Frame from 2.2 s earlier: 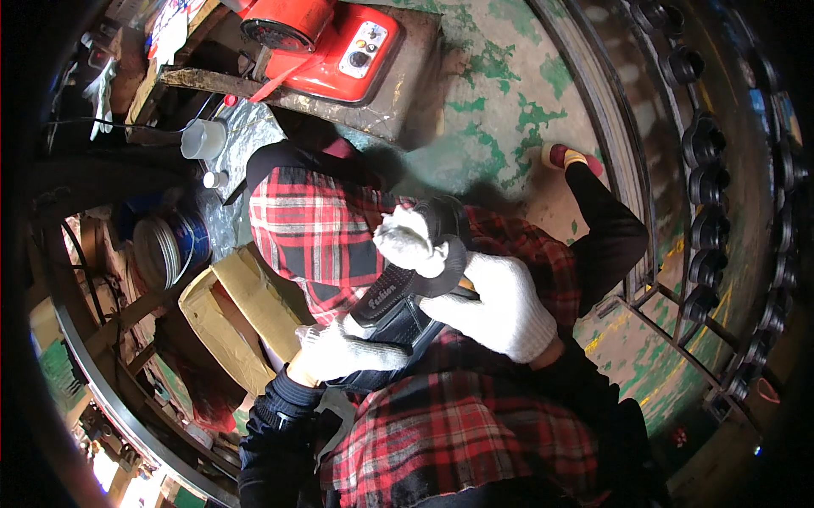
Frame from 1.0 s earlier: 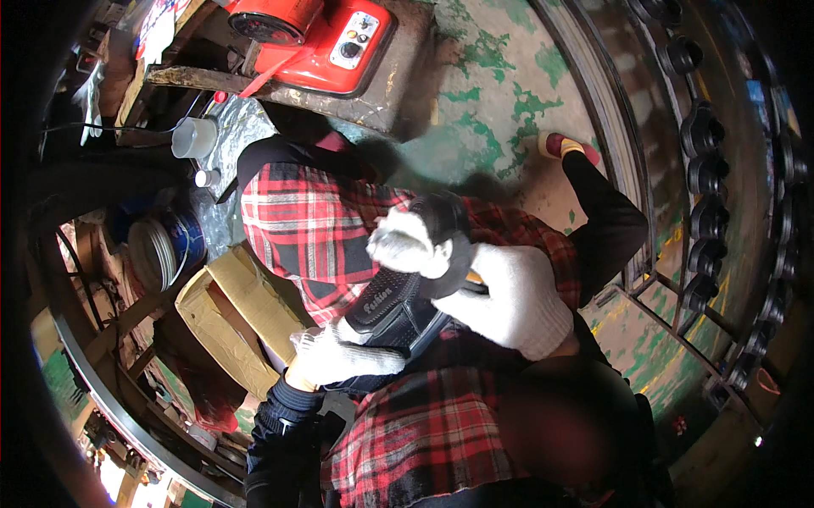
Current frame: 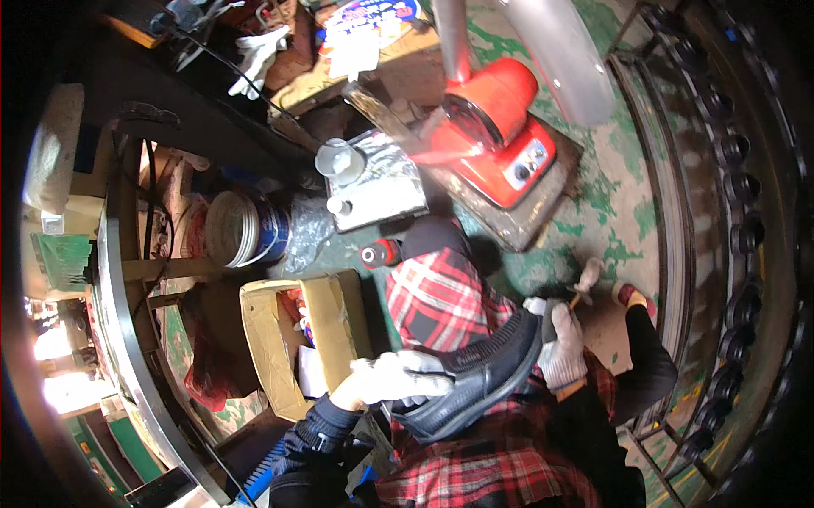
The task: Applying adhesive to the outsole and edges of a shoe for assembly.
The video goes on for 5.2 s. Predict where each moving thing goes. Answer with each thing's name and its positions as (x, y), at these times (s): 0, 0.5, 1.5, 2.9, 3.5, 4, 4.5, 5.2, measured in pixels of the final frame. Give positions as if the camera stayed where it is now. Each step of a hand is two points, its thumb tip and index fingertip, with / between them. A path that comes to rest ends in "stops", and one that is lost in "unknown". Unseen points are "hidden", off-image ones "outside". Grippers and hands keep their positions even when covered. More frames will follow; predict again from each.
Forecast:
white swab stick with a round guard: (586, 282) (595, 287) hidden hidden hidden hidden (583, 287) (568, 283)
stick with a grey cloth tip: hidden outside outside hidden hidden (329, 171) (341, 213) (465, 344)
left hand: (442, 382)/(435, 375) (384, 245)/(390, 252) (314, 8)/(300, 8) (334, 180)/(336, 180) (345, 167)/(342, 167) (316, 199)/(326, 194) (337, 241)/(344, 222) (405, 343)/(445, 333)

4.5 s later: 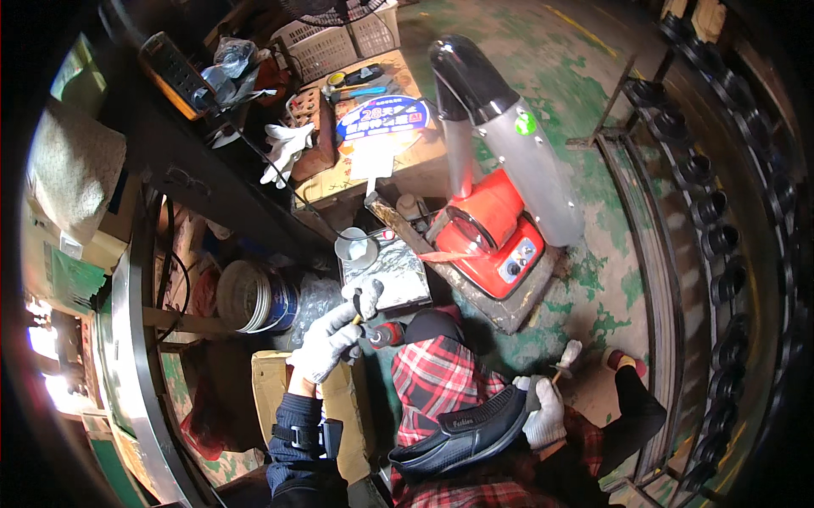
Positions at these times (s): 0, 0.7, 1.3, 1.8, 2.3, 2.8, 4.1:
black slip-on shoe: (466, 432) (469, 433) (462, 440) (465, 441) (463, 437) (468, 434) (478, 446)
white swab stick with a round guard: (566, 361) (553, 359) (559, 361) (559, 361) (561, 361) (562, 362) (530, 406)
stick with a grey cloth tip: (361, 305) (459, 411) (467, 421) (471, 421) (362, 289) (376, 285) (406, 315)
small dark grey pad: hidden (513, 387) (524, 386) (524, 387) (528, 388) (529, 390) (513, 439)
left hand: (358, 328)/(362, 312) (413, 412)/(447, 404) (430, 428)/(458, 418) (440, 430)/(457, 415) (336, 317)/(346, 293) (369, 304)/(368, 282) (467, 451)/(480, 453)
right hand: (546, 382)/(530, 383) (523, 377)/(516, 371) (534, 375)/(521, 371) (534, 376)/(519, 370) (535, 377)/(523, 373) (536, 380)/(526, 374) (509, 442)/(513, 434)

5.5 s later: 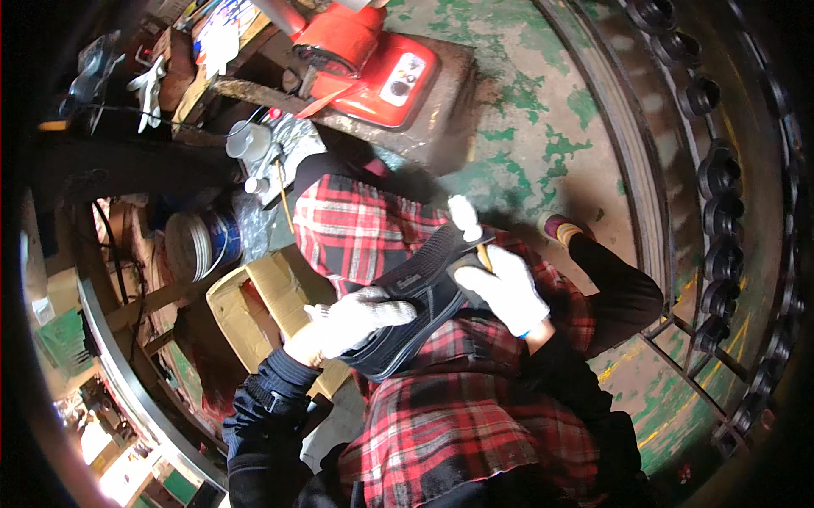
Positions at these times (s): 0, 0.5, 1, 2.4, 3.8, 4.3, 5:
black slip-on shoe: (410, 302) (416, 301) (655, 280) (708, 351) stops
black slip-on shoe: hidden hidden (722, 327) (722, 327) (479, 188) (458, 122) (432, 139)
white swab stick with a round guard: (471, 229) (469, 216) (558, 321) (692, 346) (590, 64) outside outside
small dark grey pad: (463, 273) hidden hidden hidden (574, 108) (522, 31) (489, 19)
left hand: (391, 324)/(409, 314) (357, 371)/(352, 350) (557, 293)/(551, 280) (517, 225)/(527, 214) (403, 228)/(420, 208) (367, 145)/(389, 134) (368, 179)/(409, 161)
right hand: (464, 274)/(464, 272) (455, 268)/(462, 270) (572, 374)/(577, 333) (690, 360)/(697, 358) (581, 93)/(557, 87) (529, 14)/(508, 16) outside/(470, 6)

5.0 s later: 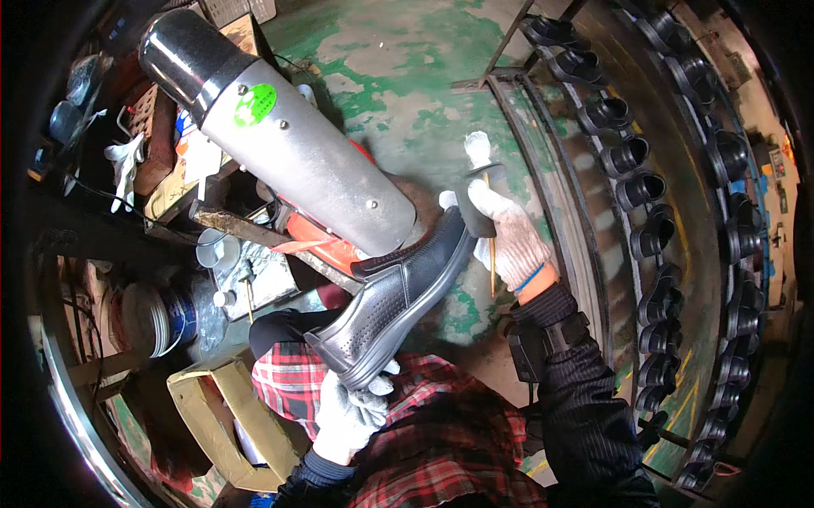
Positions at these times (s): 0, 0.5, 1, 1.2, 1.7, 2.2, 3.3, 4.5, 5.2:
black slip-on shoe: (397, 295) (449, 280) (435, 389) (416, 393) (395, 399) (404, 411) (430, 421) (499, 235) (541, 216)
white swab stick with a round guard: (482, 165) (547, 190) (531, 297) (571, 318) (536, 361) (529, 386) (561, 328) (608, 142) (651, 85)
small dark grey pad: (474, 210) (495, 280) (508, 332) (530, 347) (497, 389) (470, 404) (538, 357) (579, 177) (625, 130)
left hand: (345, 354)/(382, 342) (363, 314)/(403, 304) (384, 435)/(402, 415) (372, 440)/(385, 404) (357, 415)/(372, 403) (378, 427)/(389, 410) (399, 450)/(414, 428) (393, 237)/(425, 232) (410, 232)/(464, 226)
right hand: (481, 187)/(459, 189) (551, 202)/(528, 197) (529, 315)/(499, 313) (550, 335)/(530, 327) (520, 381)/(497, 384) (486, 397)/(465, 399) (550, 345)/(525, 339) (592, 163)/(583, 153) (638, 111)/(617, 106)

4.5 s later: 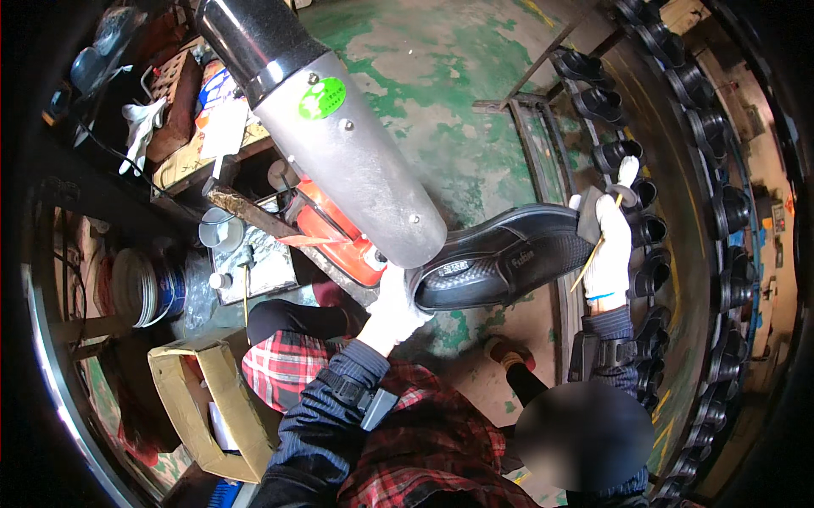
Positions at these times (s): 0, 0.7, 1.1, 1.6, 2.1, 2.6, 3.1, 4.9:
black slip-on shoe: (502, 258) (542, 246) (473, 276) (475, 303) (424, 397) (414, 416) (407, 438) (378, 433)
white swab stick with a round guard: (623, 185) (673, 139) (579, 229) (558, 253) (526, 308) (494, 357) (505, 343) (436, 391)
small dark grey pad: (590, 215) (642, 178) hidden hidden hidden (475, 370) hidden (420, 421)
left hand: (404, 247)/(435, 246) (427, 245)/(477, 246) (384, 251)/(422, 247) (391, 289)/(418, 276) (374, 412)/(373, 380) (352, 426)/(348, 396) (361, 468)/(365, 451) (352, 471)/(356, 458)
right hand: (605, 203)/(598, 192) (657, 162)/(638, 154) (571, 235)/(577, 218) (559, 258)/(547, 247) (488, 344)/(476, 344) (483, 363)/(471, 366) (474, 359)/(470, 361) (413, 425)/(418, 420)

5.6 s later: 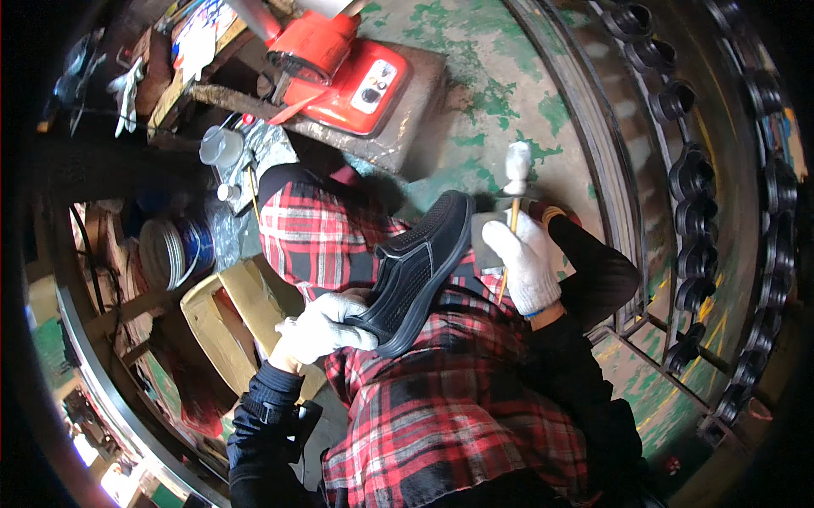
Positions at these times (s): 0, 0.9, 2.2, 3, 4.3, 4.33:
black slip-on shoe: (413, 273) (439, 290) (440, 305) (574, 277) (707, 316) (707, 316)
white swab stick with a round guard: (516, 182) (431, 239) (422, 227) (501, 245) (690, 306) (688, 300)
small dark grey pad: (488, 240) (445, 292) (444, 290) hidden hidden hidden
left hand: (374, 348)/(375, 333) (395, 336)/(398, 322) (398, 354)/(409, 315) (438, 229)/(428, 184) (456, 244)/(460, 230) (462, 245)/(465, 230)
right hand: (484, 227)/(484, 232) (434, 291)/(440, 288) (434, 290)/(425, 280) (521, 312)/(525, 292) (682, 317)/(688, 317) (680, 313)/(685, 313)

